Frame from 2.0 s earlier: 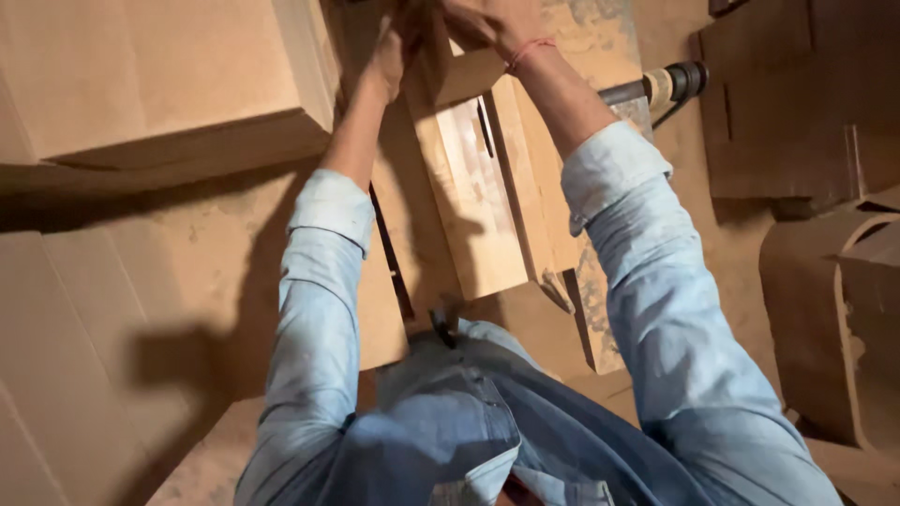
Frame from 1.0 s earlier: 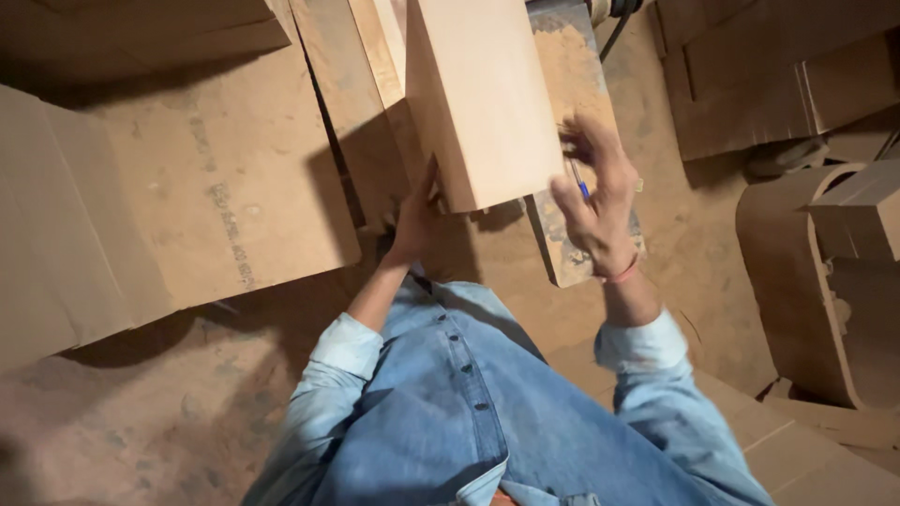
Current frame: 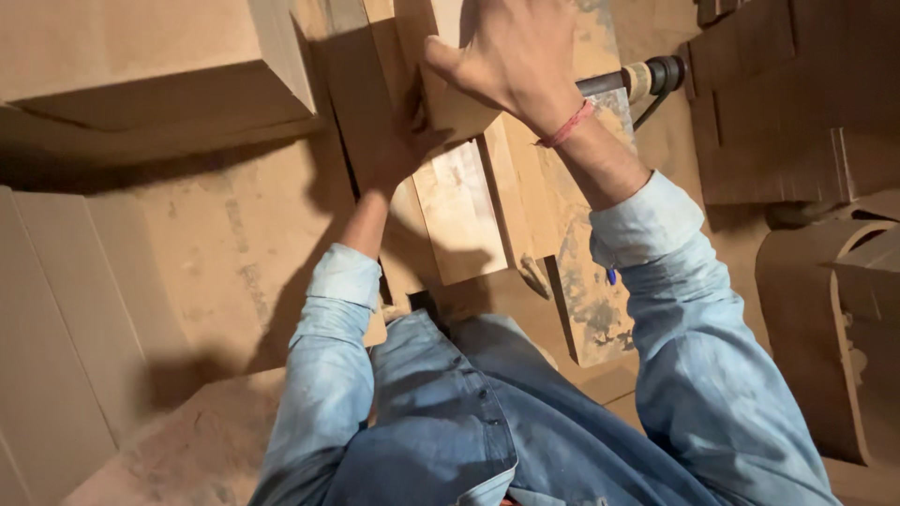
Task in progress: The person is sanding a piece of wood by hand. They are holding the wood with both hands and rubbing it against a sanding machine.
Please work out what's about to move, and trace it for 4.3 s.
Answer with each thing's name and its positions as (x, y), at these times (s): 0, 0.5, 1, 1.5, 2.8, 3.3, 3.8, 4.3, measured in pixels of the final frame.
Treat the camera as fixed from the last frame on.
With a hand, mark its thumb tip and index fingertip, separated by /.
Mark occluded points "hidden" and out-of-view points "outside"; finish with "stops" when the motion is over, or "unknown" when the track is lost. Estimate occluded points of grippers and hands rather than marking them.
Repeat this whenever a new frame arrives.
light brown wooden box: (457, 56) (443, 29) outside (498, 236) (456, 76) (433, 11) (453, 52) (514, 201)
left hand: (453, 133)/(423, 73) (440, 91)/(409, 26) (399, 41)/outside (460, 312)/(454, 256) (451, 115)/(426, 61) (422, 6)/outside (435, 97)/(412, 49) (502, 335)/(458, 267)

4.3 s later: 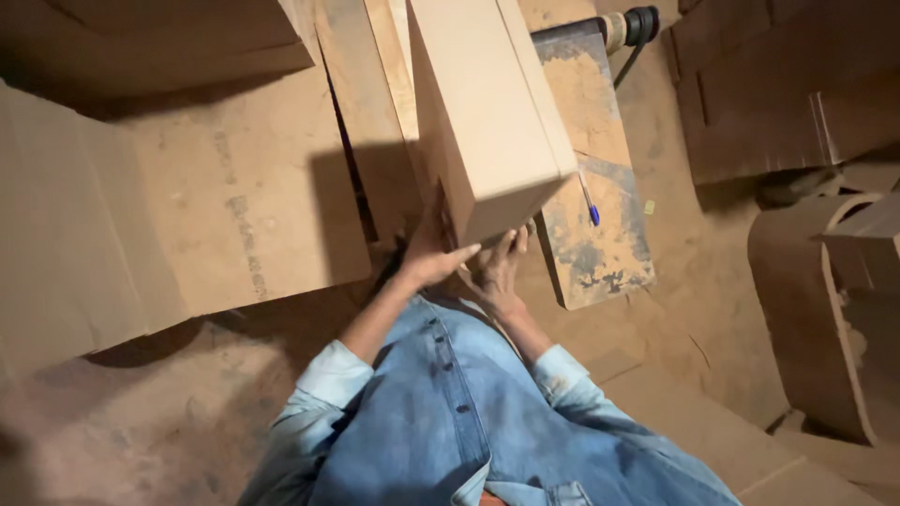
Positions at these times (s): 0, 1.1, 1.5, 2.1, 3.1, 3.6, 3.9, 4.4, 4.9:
light brown wooden box: (485, 112) (452, 48) (443, 4) outside (352, 282) (331, 249) stops
left hand: (477, 244)/(432, 176) (444, 127)/(410, 72) (424, 68)/(395, 22) (398, 8)/outside (259, 314)/(218, 305) (249, 271)/(225, 245) (225, 264)/(202, 230) (250, 257)/(210, 224) (255, 284)/(212, 242)
right hand: (455, 262)/(512, 231) (437, 39)/outside outside outside (367, 391)/(362, 345) (457, 257)/(441, 221) (456, 247)/(439, 211) (450, 256)/(443, 218) (454, 254)/(439, 217)

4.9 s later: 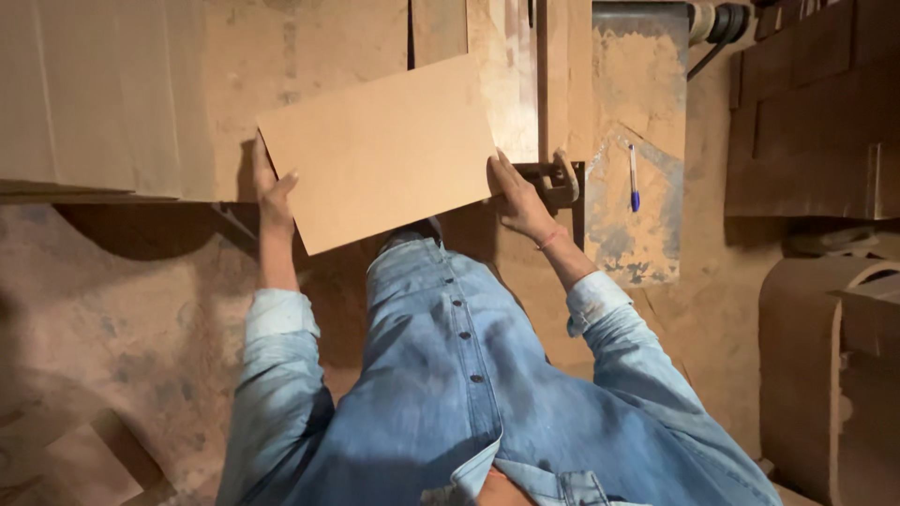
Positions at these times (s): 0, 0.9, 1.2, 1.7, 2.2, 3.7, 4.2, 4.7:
light brown wooden box: (380, 155) (377, 155) (399, 166) outside outside outside stops
light brown wooden box: hidden hidden hidden outside outside outside (370, 135) (499, 140)
left hand: (297, 173)/(265, 122) (298, 186)/(303, 178) (328, 230)/(335, 209) (383, 91)/(363, 48) (311, 118)/(310, 104) outside (400, 261)/(383, 259) (490, 289)/(495, 270)
right hand: (494, 200)/(491, 155) (499, 194)/(491, 154) (482, 215)/(522, 174) outside outside outside (451, 121)/(417, 105) (507, 198)/(567, 140)

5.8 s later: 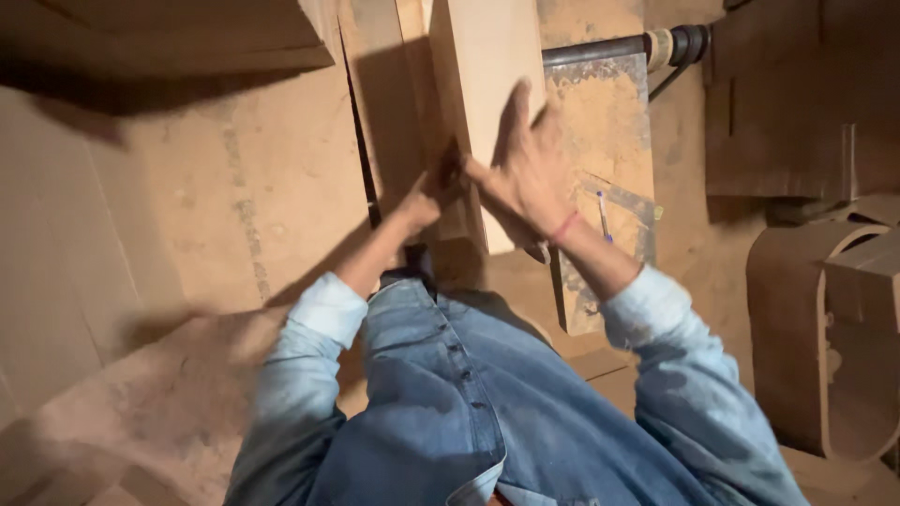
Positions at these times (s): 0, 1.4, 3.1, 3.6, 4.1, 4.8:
light brown wooden box: (485, 105) outside (479, 40) outside (483, 0) (497, 215)
left hand: (469, 183)/(455, 138) outside (470, 98)/(442, 19) (458, 33)/outside (427, 28)/outside (504, 344)/(474, 258)
right hand: (458, 163)/(534, 75) outside unknown

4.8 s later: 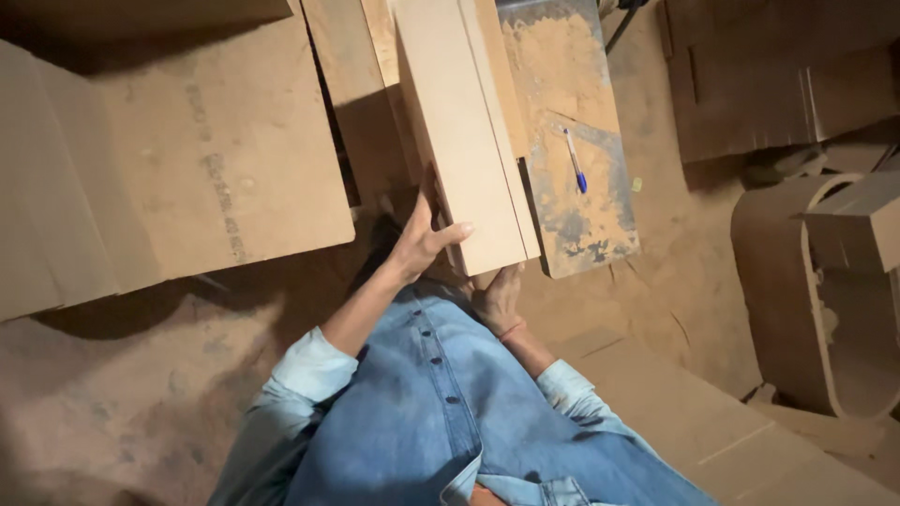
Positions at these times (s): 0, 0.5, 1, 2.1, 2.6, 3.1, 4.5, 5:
light brown wooden box: (461, 134) (450, 63) outside outside outside (489, 81) outside outside
left hand: (469, 227)/(435, 156) (459, 158)/(428, 89) (420, 10)/outside outside (441, 141)/(414, 79) (471, 198)/(432, 136) outside (426, 48)/outside
right hand: (461, 275)/(509, 243) (460, 206)/(517, 129) (403, 36)/outside outside (406, 100)/(490, 42) (474, 215)/(570, 166) unknown

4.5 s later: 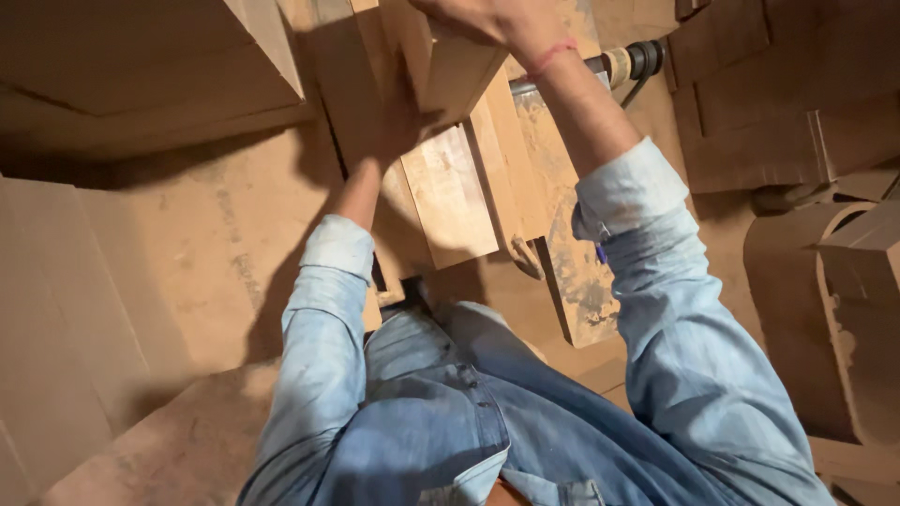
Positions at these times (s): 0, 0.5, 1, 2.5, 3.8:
light brown wooden box: (447, 56) (457, 102) (400, 305) (356, 297) (381, 326)
left hand: (436, 101)/(390, 42) (452, 166)/(412, 99) (321, 342)/(321, 317) (316, 361)/(260, 346) (332, 404)/(302, 380)

